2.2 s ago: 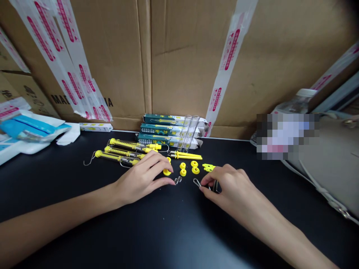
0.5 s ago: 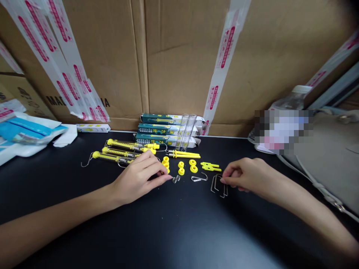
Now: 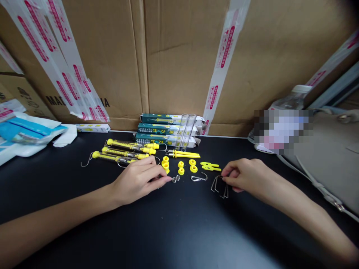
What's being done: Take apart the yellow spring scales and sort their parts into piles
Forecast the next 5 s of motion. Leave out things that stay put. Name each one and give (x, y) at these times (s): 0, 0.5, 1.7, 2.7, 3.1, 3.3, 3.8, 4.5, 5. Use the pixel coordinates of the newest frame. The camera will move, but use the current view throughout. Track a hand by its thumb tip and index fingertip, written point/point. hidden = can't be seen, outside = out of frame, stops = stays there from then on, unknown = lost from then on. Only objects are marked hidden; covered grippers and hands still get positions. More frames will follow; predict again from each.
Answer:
left hand: (168, 178)/(165, 179) (168, 178)/(166, 180) (167, 177)/(164, 181) (167, 178)/(166, 179) (165, 173)/(167, 174) (165, 172)/(168, 172) (164, 171)/(167, 171) (165, 175)/(170, 174) (170, 186)/(175, 178)
right hand: (229, 178)/(224, 180) (228, 174)/(223, 177) (229, 179)/(226, 183) (223, 164)/(227, 172) (213, 163)/(214, 167) (195, 172)/(192, 167) (176, 183)/(172, 173) (179, 182)/(175, 175) (183, 183)/(180, 181)

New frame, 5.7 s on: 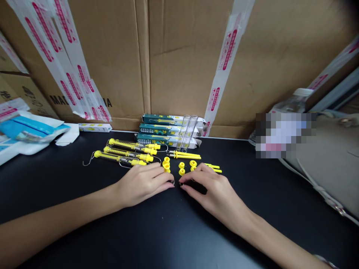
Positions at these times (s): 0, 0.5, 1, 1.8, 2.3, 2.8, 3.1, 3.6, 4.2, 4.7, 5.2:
yellow spring scale: (119, 158) (119, 158) (119, 158) (119, 158) (119, 158) (119, 158) (117, 159) (116, 162) (127, 184) (156, 190) (152, 195)
yellow screw cap: (143, 164) (143, 164) (143, 164) (143, 164) (143, 164) (143, 164) (143, 164) (138, 170) (162, 183) (195, 195) (189, 196)
small metal rings: (177, 182) (177, 182) (176, 181) (185, 180) stops
left hand: (172, 185)/(171, 180) (171, 184)/(173, 179) (170, 183)/(171, 177) (163, 174)/(167, 174) (163, 174)/(168, 175) (155, 171)/(160, 169) (143, 171)/(141, 158) (132, 174)/(136, 162) (149, 189)/(152, 178) (180, 200)/(185, 184) (180, 203)/(178, 188)
right hand: (185, 185)/(180, 183) (181, 185)/(178, 180) (175, 185)/(174, 178) (185, 184)/(183, 181) (187, 184)/(185, 176) (188, 182)/(191, 178) (188, 178)/(192, 177) (189, 177)/(190, 178) (181, 193)/(182, 182) (195, 191)/(199, 208) (190, 193)/(192, 210)

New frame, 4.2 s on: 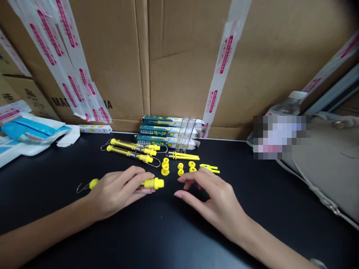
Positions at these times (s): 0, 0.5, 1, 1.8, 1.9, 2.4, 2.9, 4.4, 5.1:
yellow spring scale: (127, 184) (155, 189) (151, 193) (152, 191) stops
yellow screw cap: (160, 183) (193, 195) (186, 195) (187, 193) stops
left hand: (148, 188)/(151, 178) (178, 199)/(183, 183) (178, 202)/(177, 187) (177, 196)/(175, 182) (177, 195)/(173, 183) (177, 196)/(169, 189) (177, 196)/(172, 186) (176, 196)/(170, 188) (176, 197)/(171, 190)
right hand: (179, 193)/(180, 182) (192, 190)/(197, 207) (188, 192)/(190, 209) (190, 195)/(184, 194) (187, 196)/(185, 193) (187, 194)/(187, 192) (184, 191)/(189, 197) (187, 195)/(185, 192) (188, 193)/(190, 202)

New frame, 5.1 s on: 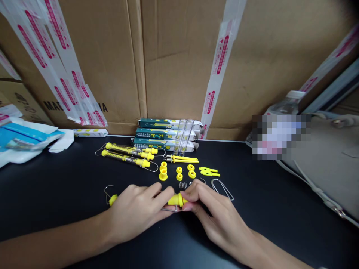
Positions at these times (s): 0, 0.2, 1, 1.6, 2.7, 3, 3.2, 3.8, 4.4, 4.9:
left hand: (174, 206)/(169, 197) (174, 206)/(167, 198) (173, 203)/(166, 198) (174, 203)/(167, 199) (172, 203)/(167, 198) (174, 206)/(169, 199) (173, 204)/(168, 199) (175, 203)/(168, 199) (173, 202)/(166, 199) (170, 200)/(163, 197)
right hand: (188, 200)/(189, 211) (189, 202)/(189, 211) (191, 200)/(186, 197) (185, 200)/(183, 199) (188, 204)/(186, 208) (184, 205)/(183, 199) (185, 202)/(187, 208) (184, 204)/(182, 197) (185, 208)/(188, 209) (181, 206)/(181, 195)

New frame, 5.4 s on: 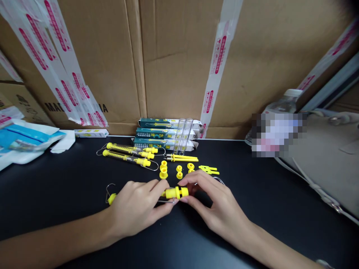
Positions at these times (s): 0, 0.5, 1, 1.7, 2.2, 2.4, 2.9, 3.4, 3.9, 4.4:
yellow screw cap: (185, 192) (186, 193) (186, 194) (184, 190) (193, 176) (196, 166) (184, 167) stops
left hand: (170, 197)/(164, 195) (170, 199)/(163, 197) (170, 197)/(164, 196) (171, 195)/(164, 194) (171, 197)/(164, 195) (172, 198)/(164, 195) (172, 198)/(164, 195) (171, 198)/(165, 196) (172, 198)/(168, 184) (176, 195)/(169, 183)
right hand: (185, 196)/(181, 190) (185, 196)/(182, 192) (182, 202)/(181, 194) (184, 195)/(178, 188) (192, 181)/(193, 171) (194, 170)/(195, 164) (187, 170)/(181, 161) (186, 171)/(180, 165) (189, 171)/(185, 168) (177, 194)/(173, 186)

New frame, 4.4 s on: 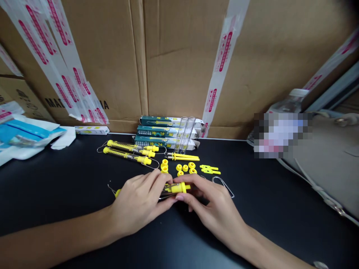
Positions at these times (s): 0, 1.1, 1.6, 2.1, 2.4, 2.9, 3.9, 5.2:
yellow spring scale: (153, 191) (154, 194) (149, 193) (148, 196) (149, 198) (150, 199) (153, 199) (156, 195)
left hand: (177, 194)/(170, 182) (166, 194)/(172, 190) (170, 194)/(169, 184) (170, 195)/(168, 189) (172, 198)/(168, 192) (173, 199)/(169, 191) (177, 200)/(171, 190) (185, 216)/(172, 193)
right hand: (178, 193)/(174, 185) (171, 203)/(175, 208) (177, 201)/(175, 209) (176, 204)/(184, 213) (177, 203)/(190, 221) (189, 202)/(193, 225) (192, 200)/(192, 221) (190, 191)/(180, 192)

